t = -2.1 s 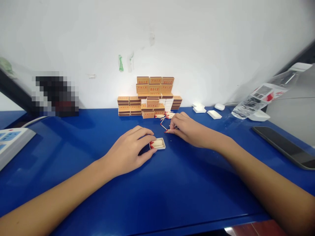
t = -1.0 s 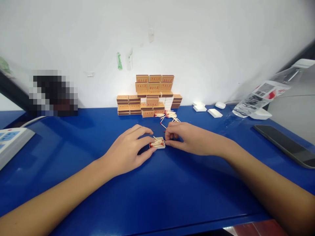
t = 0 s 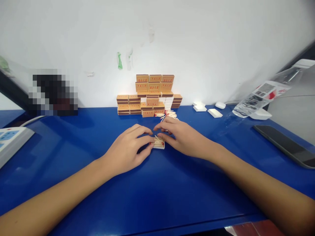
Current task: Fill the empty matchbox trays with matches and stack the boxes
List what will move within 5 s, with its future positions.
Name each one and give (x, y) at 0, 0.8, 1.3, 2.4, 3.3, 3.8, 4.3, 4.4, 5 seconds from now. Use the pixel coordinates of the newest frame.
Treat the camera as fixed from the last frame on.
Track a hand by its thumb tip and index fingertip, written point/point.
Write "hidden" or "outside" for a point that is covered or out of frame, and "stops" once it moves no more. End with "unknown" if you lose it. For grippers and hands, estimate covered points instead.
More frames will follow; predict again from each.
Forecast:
white matchbox tray with matches: (158, 143) (159, 143) (158, 143) (155, 141) (156, 141) (158, 144) (158, 143) (156, 139) (147, 118)
left hand: (152, 144)/(156, 144) (151, 143)/(155, 145) (153, 146)/(157, 145) (149, 135)/(148, 137) (151, 147)/(157, 140) (155, 149)/(157, 137) (153, 147)/(157, 134) (153, 145)/(157, 131) (143, 125)/(143, 109)
right hand: (159, 134)/(155, 134) (156, 133)/(157, 137) (157, 127)/(159, 130) (172, 119)/(173, 121) (155, 146)/(161, 147) (167, 127)/(172, 130) (170, 124)/(172, 125) (168, 125)/(168, 128) (147, 132)/(148, 132)

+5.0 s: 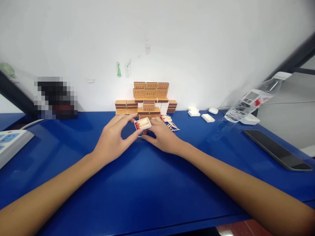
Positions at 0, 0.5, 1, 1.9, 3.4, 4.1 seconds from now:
white matchbox tray with matches: (143, 124) (147, 133) (146, 139) (150, 136) (153, 129) (155, 129)
orange matchbox sleeve: (173, 103) (173, 103) (179, 99) (139, 130) (140, 128) (142, 129)
left hand: (139, 130)/(140, 116) (144, 139)/(144, 123) (143, 139)/(143, 125) (142, 137)/(141, 129) (138, 122)/(142, 118) (140, 122)/(143, 119)
right hand: (144, 137)/(144, 136) (177, 103)/(181, 107) (178, 98)/(186, 104) (155, 142)/(154, 135) (156, 134)/(157, 128) (156, 132)/(157, 127)

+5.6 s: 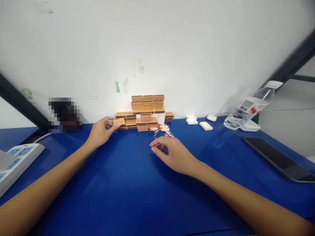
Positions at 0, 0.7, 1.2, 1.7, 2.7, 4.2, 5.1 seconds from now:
white matchbox tray: (191, 117) (191, 117) (191, 117) (191, 117) (191, 117) (190, 119) (151, 158)
left hand: (121, 124)/(117, 120) (130, 124)/(128, 118) (131, 125)/(126, 119) (132, 125)/(129, 120) (126, 127)/(116, 114) (133, 136)/(130, 125) (146, 164)/(145, 154)
right hand: (154, 149)/(151, 149) (156, 147)/(154, 151) (157, 145)/(155, 149) (158, 144)/(156, 148) (159, 141)/(157, 145) (189, 122)/(190, 123) (166, 140)/(166, 141)

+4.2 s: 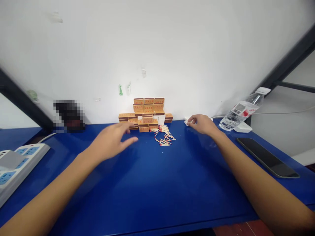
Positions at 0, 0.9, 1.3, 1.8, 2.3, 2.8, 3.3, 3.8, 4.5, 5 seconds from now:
white matchbox tray: (188, 121) (150, 155) stops
small bunch of matches: hidden (163, 143) (162, 143) (163, 145) (162, 145) (154, 158) (155, 159) (155, 158) stops
left hand: (135, 137)/(133, 127) (148, 163)/(147, 154) (148, 162)/(147, 156) (149, 163)/(148, 155) (149, 163)/(149, 155) (149, 165)/(149, 157) (150, 165)/(149, 157) (149, 164)/(149, 156) stops
right hand: (187, 124)/(188, 124) (166, 141)/(166, 142) (164, 145)/(166, 146) (169, 147)/(169, 148) (167, 148)/(167, 149) (159, 158)/(158, 159) (160, 156)/(151, 149) (156, 147)/(154, 148) (157, 155)/(155, 155) (156, 155)/(154, 155)

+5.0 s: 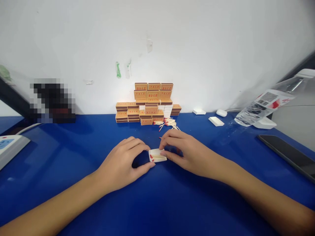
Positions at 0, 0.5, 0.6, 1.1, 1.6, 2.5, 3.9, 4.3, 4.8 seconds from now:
white matchbox tray: (157, 155) (156, 156) (156, 156) (160, 164) (157, 157) (159, 157) (159, 158) (158, 155) (157, 154)
small bunch of matches: (157, 158) (157, 160) (156, 160) (160, 168) hidden hidden hidden hidden hidden
red-tipped match: hidden hidden hidden hidden hidden (167, 151) (165, 144) (160, 145) (156, 153)
left hand: (153, 163)/(152, 154) (152, 163)/(152, 154) (152, 163)/(151, 154) (154, 171)/(152, 162) (154, 163)/(151, 155) (153, 164)/(152, 155) (153, 164)/(152, 155) (153, 163)/(152, 154) (153, 161)/(151, 152)
right hand: (163, 153)/(160, 154) (164, 157)/(161, 160) (164, 158)/(162, 160) (168, 145)/(162, 144) (163, 150)/(163, 153) (174, 139)/(178, 143) (169, 148)/(158, 142) (164, 143)/(162, 146) (163, 146)/(161, 149)

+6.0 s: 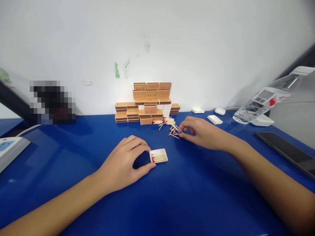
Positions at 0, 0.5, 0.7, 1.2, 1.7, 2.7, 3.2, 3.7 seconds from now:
red-tipped match: hidden hidden hidden (170, 133) (170, 133) (164, 142) (157, 152) hidden
right hand: (181, 133)/(181, 134) (166, 150)/(166, 152) (176, 135)/(174, 137) (174, 135)/(176, 138) (174, 137)/(173, 138) (166, 137)/(164, 141) (164, 151)/(162, 152) (164, 152)/(161, 153)

